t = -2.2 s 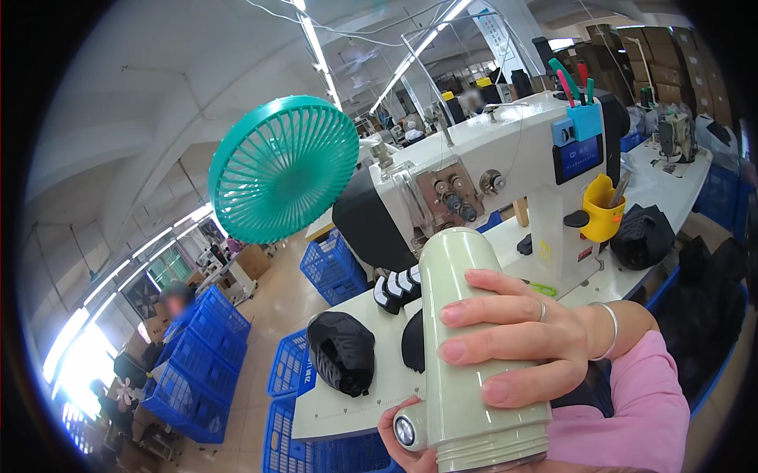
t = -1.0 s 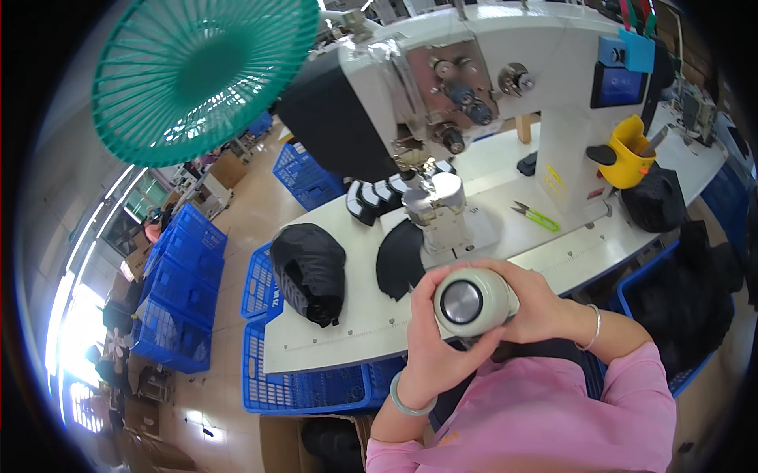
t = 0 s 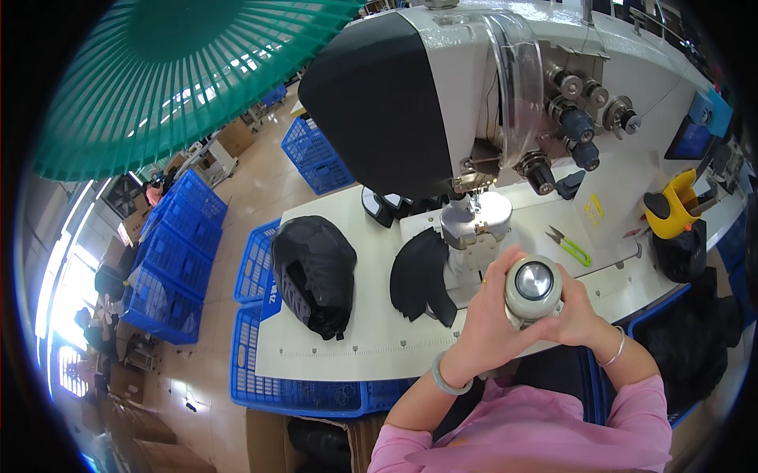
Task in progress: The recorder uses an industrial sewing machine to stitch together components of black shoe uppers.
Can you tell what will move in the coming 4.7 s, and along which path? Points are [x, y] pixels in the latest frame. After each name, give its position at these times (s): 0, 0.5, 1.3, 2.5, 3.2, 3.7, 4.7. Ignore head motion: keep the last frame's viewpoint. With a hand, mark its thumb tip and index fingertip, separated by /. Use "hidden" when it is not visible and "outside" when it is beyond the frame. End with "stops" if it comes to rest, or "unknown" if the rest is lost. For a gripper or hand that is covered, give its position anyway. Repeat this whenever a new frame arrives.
black shoe upper: [681, 252] [681, 252] [681, 252] [675, 264] [677, 262] [702, 284] [486, 256]
curved black toe cap piece: [423, 277] [423, 277] [423, 277] [432, 266] [434, 251] [435, 252] [436, 246]
left hand: [546, 319]/[515, 250] [497, 351]/[490, 324] [516, 357]/[510, 325] [444, 285]/[423, 248] [440, 275]/[433, 240] [440, 274]/[430, 243] [439, 281]/[433, 240]
right hand: [521, 330]/[530, 264] [538, 186]/[550, 156] [538, 184]/[539, 165] [696, 256]/[702, 255] [692, 267]/[698, 258] [702, 304]/[709, 292] [512, 266]/[501, 251]

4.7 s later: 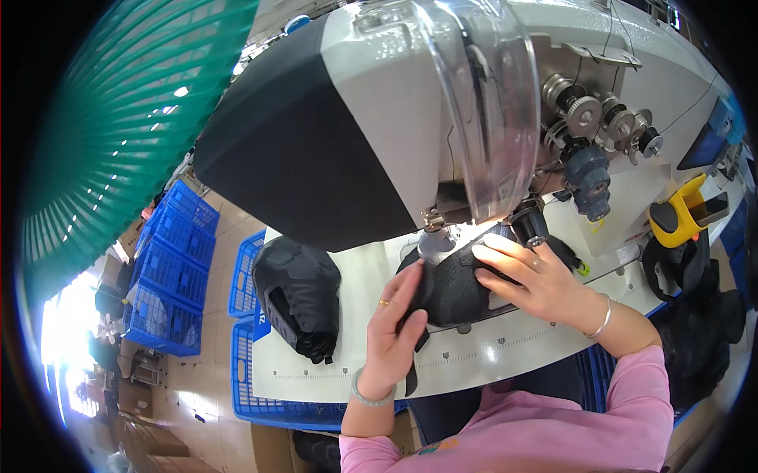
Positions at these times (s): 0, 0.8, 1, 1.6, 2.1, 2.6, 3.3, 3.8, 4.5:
black shoe upper: [471, 281] [484, 286] [486, 282] [484, 280] [479, 279] [482, 277] [503, 260] [502, 262] [503, 268]
curved black toe cap piece: [413, 278] [413, 269] [413, 266] hidden hidden hidden [435, 341] [434, 341] [441, 309]
left hand: [420, 310]/[412, 265] [438, 302]/[450, 270] [439, 295]/[449, 266] [440, 293]/[450, 263] [430, 274]/[438, 255] [438, 283]/[446, 262] [438, 264]/[441, 245] [443, 273]/[446, 256] [410, 297]/[440, 259]
right hand: [501, 289]/[488, 276] [514, 288]/[484, 275] [516, 286]/[483, 270] [514, 278]/[483, 269] [509, 282]/[474, 271] [508, 270]/[471, 264] [480, 293]/[470, 260] [478, 287]/[469, 261] [484, 272]/[477, 256]

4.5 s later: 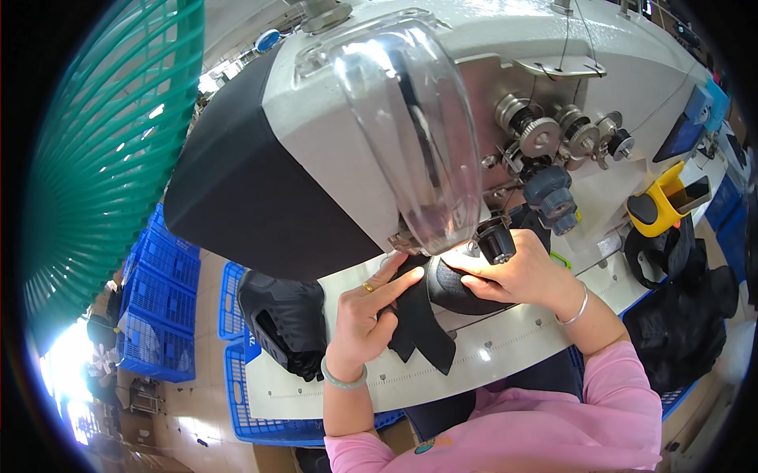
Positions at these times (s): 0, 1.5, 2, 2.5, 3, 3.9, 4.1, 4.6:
curved black toe cap piece: [424, 319] [465, 301] [466, 301] [466, 293] [464, 286] [452, 285] [459, 286] [458, 288]
left hand: [393, 310]/[419, 271] [420, 298]/[431, 273] [420, 302]/[433, 273] [421, 291]/[430, 267] [424, 293]/[433, 270] [420, 289]/[414, 267] [424, 299]/[433, 273] [423, 295]/[430, 269]
right hand: [464, 280]/[456, 265] [483, 294]/[467, 286] [470, 297]/[459, 283] [468, 284]/[457, 273] [469, 278]/[452, 262] [476, 287]/[461, 272] [482, 293]/[458, 276] [475, 295]/[450, 273]

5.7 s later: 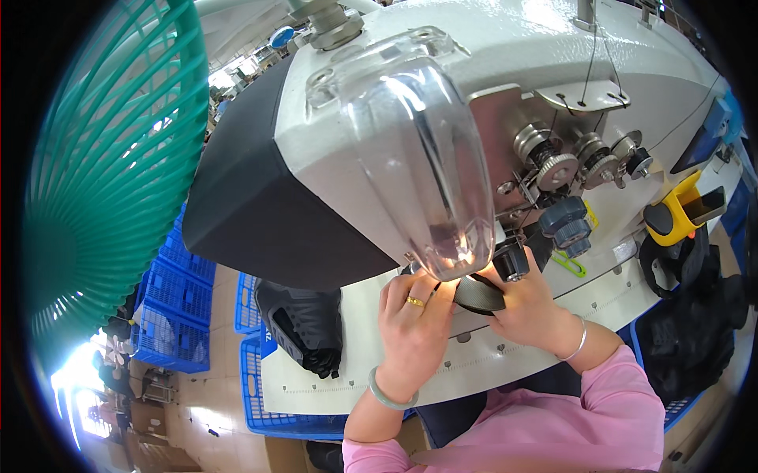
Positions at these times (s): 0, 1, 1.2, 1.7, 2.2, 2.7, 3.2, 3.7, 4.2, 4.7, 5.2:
curved black toe cap piece: [474, 293] [472, 301] [475, 298] [463, 289] [468, 297] [467, 293] [464, 291] [464, 291] [465, 288] [455, 288] [461, 292]
left hand: [443, 305]/[453, 278] [439, 307]/[446, 286] [439, 305]/[448, 285] [437, 293]/[437, 286] [433, 300]/[444, 283] [433, 300]/[446, 278] [435, 295]/[442, 280] [437, 296]/[445, 280] [438, 295]/[448, 277] [429, 289]/[438, 277] [431, 298]/[442, 282]
right hand: [488, 306]/[467, 290] [491, 305]/[466, 290] [489, 301]/[468, 291] [475, 302]/[460, 280] [483, 312]/[463, 293] [498, 303]/[466, 288] [487, 300]/[465, 283] [485, 307]/[464, 289] [481, 304]/[465, 287] [473, 303]/[467, 289] [490, 303]/[463, 285]

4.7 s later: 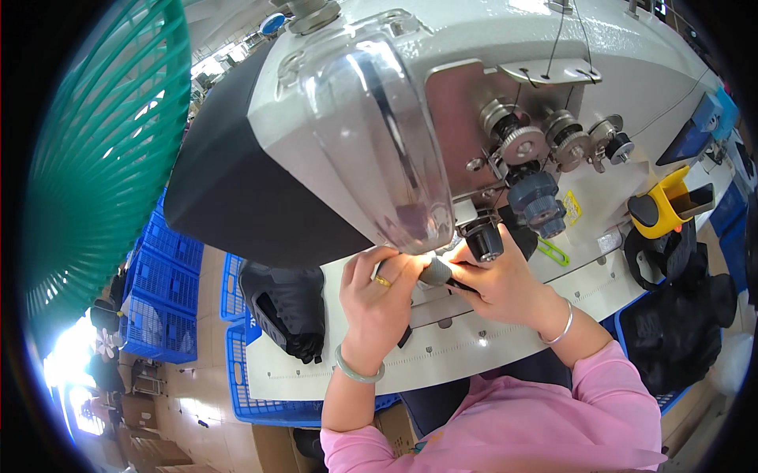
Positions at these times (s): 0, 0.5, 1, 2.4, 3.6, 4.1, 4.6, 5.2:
black shoe upper: [486, 263] [471, 269] [483, 261] [492, 258] [489, 263] [490, 259] [489, 260] [482, 259]
curved black toe cap piece: [436, 273] [442, 278] [441, 273] [438, 263] [431, 258] [430, 250] [430, 251] [429, 243]
right hand: [454, 289]/[448, 275] [472, 289]/[445, 270] [471, 285]/[450, 265] [458, 293]/[449, 270] [463, 275]/[454, 244] [454, 279]/[450, 245] [457, 277]/[451, 240] [449, 266]/[455, 253]

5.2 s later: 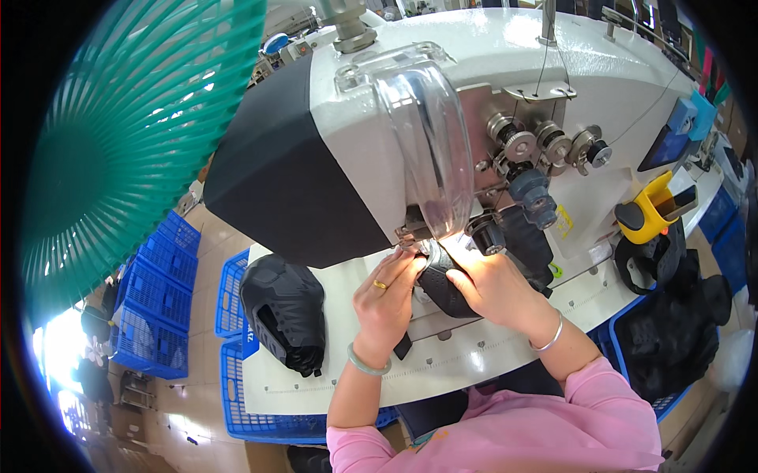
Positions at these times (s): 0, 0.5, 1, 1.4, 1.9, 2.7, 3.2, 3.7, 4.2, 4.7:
black shoe upper: [480, 270] [479, 264] [474, 260] [478, 258] [461, 256] [460, 240] [453, 273] [445, 309] [435, 350] [461, 361]
curved black toe cap piece: [430, 255] [430, 251] [435, 251] [433, 250] [440, 253] hidden hidden hidden [432, 303] [440, 303]
left hand: [413, 272]/[419, 260] [415, 270]/[417, 261] [414, 271]/[419, 260] [417, 270]/[420, 261] [422, 280]/[417, 260] [434, 299]/[429, 264] [408, 278]/[402, 257] [307, 219]/[295, 206] [406, 316]/[401, 322] [430, 306]/[441, 320]
right hand: [449, 277]/[454, 266] [451, 274]/[463, 266] [453, 256]/[464, 254] [443, 245]/[448, 237] [458, 253]/[454, 234] [461, 264]/[444, 247] [468, 255]/[460, 247] [465, 227]/[462, 213] [426, 319]/[417, 312] [450, 288]/[448, 317]

